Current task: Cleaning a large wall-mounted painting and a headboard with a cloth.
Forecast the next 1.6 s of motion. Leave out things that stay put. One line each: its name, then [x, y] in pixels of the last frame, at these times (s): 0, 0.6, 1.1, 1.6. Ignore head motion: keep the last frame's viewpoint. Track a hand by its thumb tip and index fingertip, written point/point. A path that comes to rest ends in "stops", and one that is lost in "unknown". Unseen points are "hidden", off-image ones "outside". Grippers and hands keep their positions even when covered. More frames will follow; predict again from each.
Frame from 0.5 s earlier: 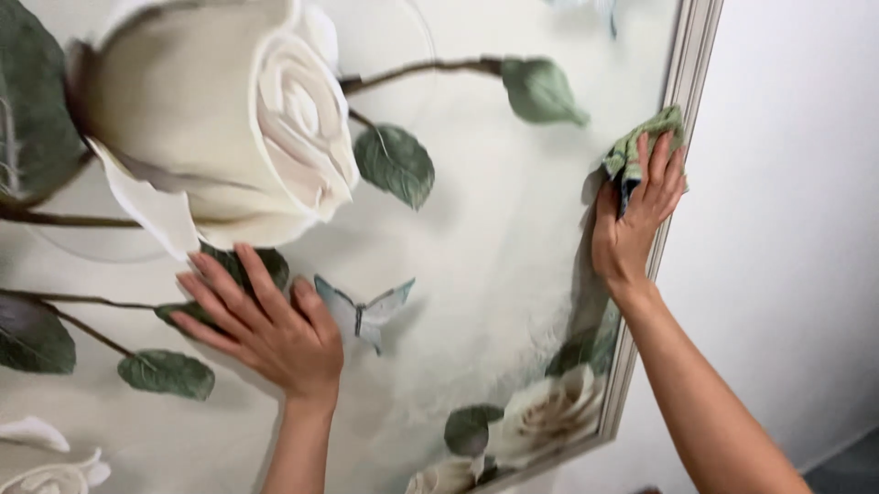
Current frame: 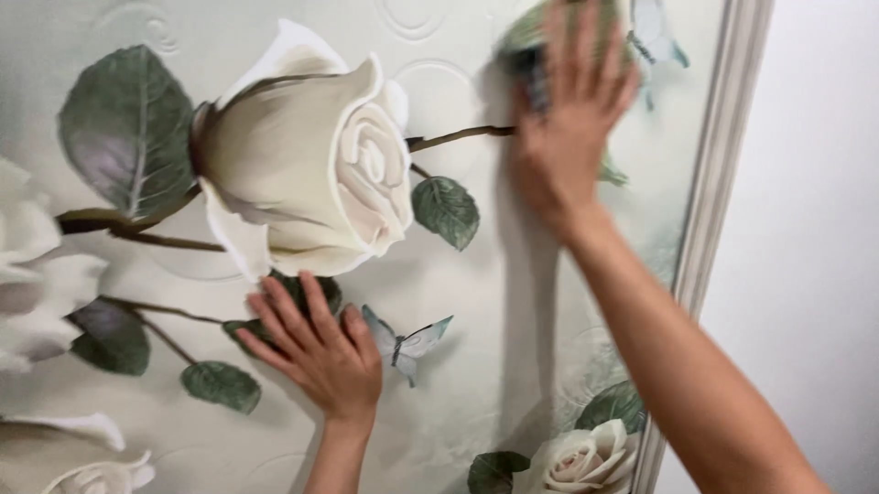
green cleaning cloth: [560, 48] [332, 282] [348, 270] [302, 344]
left hand: [347, 307]/[303, 273] [390, 356]/[354, 351] [392, 276]/[354, 241] [334, 348]/[280, 336]
right hand: [523, 85]/[564, 20] [328, 335]/[295, 289] [418, 283]/[407, 238] [459, 327]/[462, 285]

